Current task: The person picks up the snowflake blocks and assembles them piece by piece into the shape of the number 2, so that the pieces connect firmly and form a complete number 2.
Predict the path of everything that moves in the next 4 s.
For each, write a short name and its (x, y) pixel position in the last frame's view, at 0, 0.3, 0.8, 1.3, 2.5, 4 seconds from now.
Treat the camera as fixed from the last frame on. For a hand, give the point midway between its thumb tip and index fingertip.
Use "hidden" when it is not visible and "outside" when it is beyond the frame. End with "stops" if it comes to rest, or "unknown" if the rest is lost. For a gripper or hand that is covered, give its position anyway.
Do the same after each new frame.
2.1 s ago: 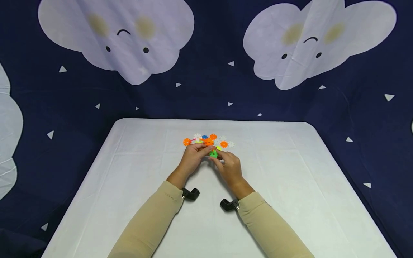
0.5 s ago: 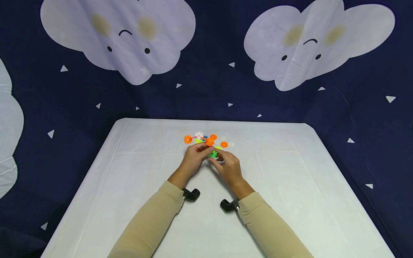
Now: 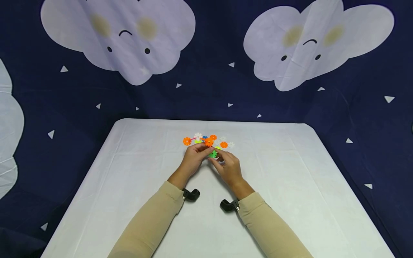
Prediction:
green snowflake block: (214, 154) (214, 154) (214, 153) (215, 151) (215, 151) (210, 146)

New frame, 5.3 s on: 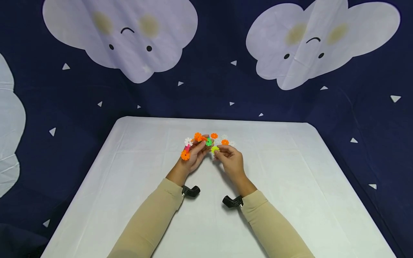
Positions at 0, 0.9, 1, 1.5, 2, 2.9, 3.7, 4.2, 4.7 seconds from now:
green snowflake block: (209, 143) (213, 145) (212, 145) (214, 145) (210, 144) (205, 141) (201, 139) stops
yellow snowflake block: (214, 150) (213, 150) (213, 150) (213, 150) (214, 149) (209, 145) (206, 144) stops
left hand: (208, 139) (210, 141) (210, 142) (212, 142) (214, 148) (208, 144) (204, 144) stops
right hand: (217, 149) (215, 149) (215, 149) (215, 149) (215, 149) (218, 151) (208, 150) stops

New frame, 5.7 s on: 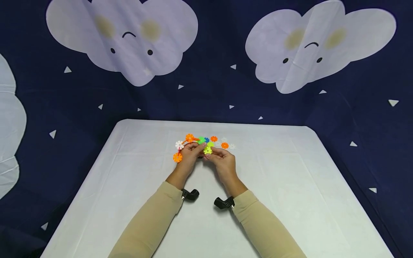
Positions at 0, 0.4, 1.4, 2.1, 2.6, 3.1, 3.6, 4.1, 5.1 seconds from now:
white snowflake block: (232, 146) (232, 146) (231, 148) (228, 155) (211, 159) stops
right hand: (209, 152) (208, 152) (229, 149) (224, 153) (212, 158) stops

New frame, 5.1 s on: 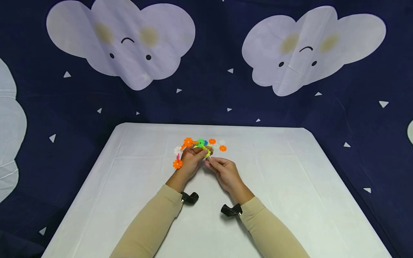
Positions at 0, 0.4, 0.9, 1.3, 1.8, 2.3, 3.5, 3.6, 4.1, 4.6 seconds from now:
yellow snowflake block: (205, 148) (204, 149) (206, 150) (206, 148) (207, 147) (205, 146) (201, 142) stops
yellow snowflake block: (208, 153) (206, 154) (207, 156) (209, 153) (209, 151) (206, 149) (203, 146) stops
orange snowflake block: (223, 148) (223, 148) (223, 148) (223, 148) (223, 148) (223, 148) (212, 158) (210, 159) stops
left hand: (209, 149) (206, 148) (207, 151) (210, 151) (212, 157) (209, 153) (207, 151) stops

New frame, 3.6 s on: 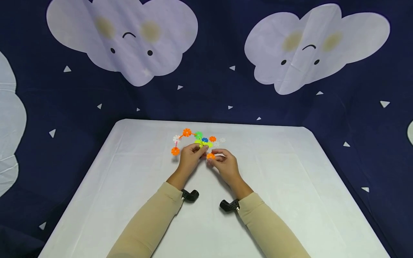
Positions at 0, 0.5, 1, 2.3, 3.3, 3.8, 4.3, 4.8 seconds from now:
multicolored snowflake block chain: (188, 133) (185, 134) (185, 135) (189, 134) (192, 125) (188, 123) stops
green snowflake block: (199, 135) (196, 135) (196, 136) (199, 136) (203, 131) (197, 129) stops
yellow snowflake block: (201, 140) (199, 140) (199, 140) (203, 140) (204, 137) (198, 134) stops
yellow snowflake block: (204, 145) (202, 144) (202, 144) (205, 144) (205, 142) (199, 139) stops
orange snowflake block: (211, 156) (209, 156) (209, 156) (211, 156) (206, 153) (200, 151) stops
left hand: (207, 149) (206, 147) (207, 147) (211, 148) (208, 146) (202, 143) stops
right hand: (211, 156) (210, 157) (210, 157) (211, 157) (211, 155) (204, 158) (199, 155) (200, 163)

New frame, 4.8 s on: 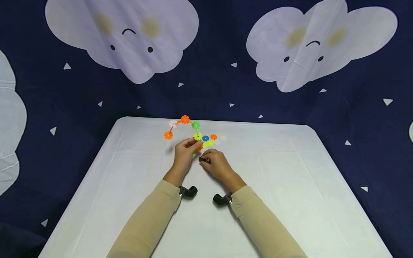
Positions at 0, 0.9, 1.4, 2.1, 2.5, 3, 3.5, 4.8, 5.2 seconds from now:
multicolored snowflake block chain: (186, 120) (181, 125) (181, 125) (183, 124) (182, 127) (182, 125) (185, 122) (170, 117) (172, 117)
green snowflake block: (196, 125) (190, 126) (190, 125) (191, 125) (190, 127) (191, 125) (195, 123) (180, 118) (181, 118)
yellow snowflake block: (197, 131) (193, 131) (194, 130) (194, 130) (193, 131) (194, 130) (199, 128) (183, 123) (185, 123)
yellow snowflake block: (198, 137) (197, 135) (197, 135) (198, 135) (197, 135) (197, 135) (202, 133) (186, 128) (187, 128)
white snowflake block: hidden (200, 140) (200, 140) hidden hidden hidden (205, 138) (188, 133) (190, 133)
orange snowflake block: (199, 148) (203, 145) (203, 145) (204, 145) (204, 145) (204, 145) (207, 143) (191, 137) (192, 138)
black snowflake block: (204, 160) (206, 151) (205, 151) (205, 151) (206, 151) (206, 151) hidden hidden hidden
left hand: (201, 140) (203, 139) (201, 139) (201, 139) (202, 138) (202, 139) (206, 141) (189, 135) (191, 136)
right hand: (201, 161) (206, 153) (206, 153) (206, 152) (208, 152) (208, 151) (211, 149) (194, 154) (192, 156)

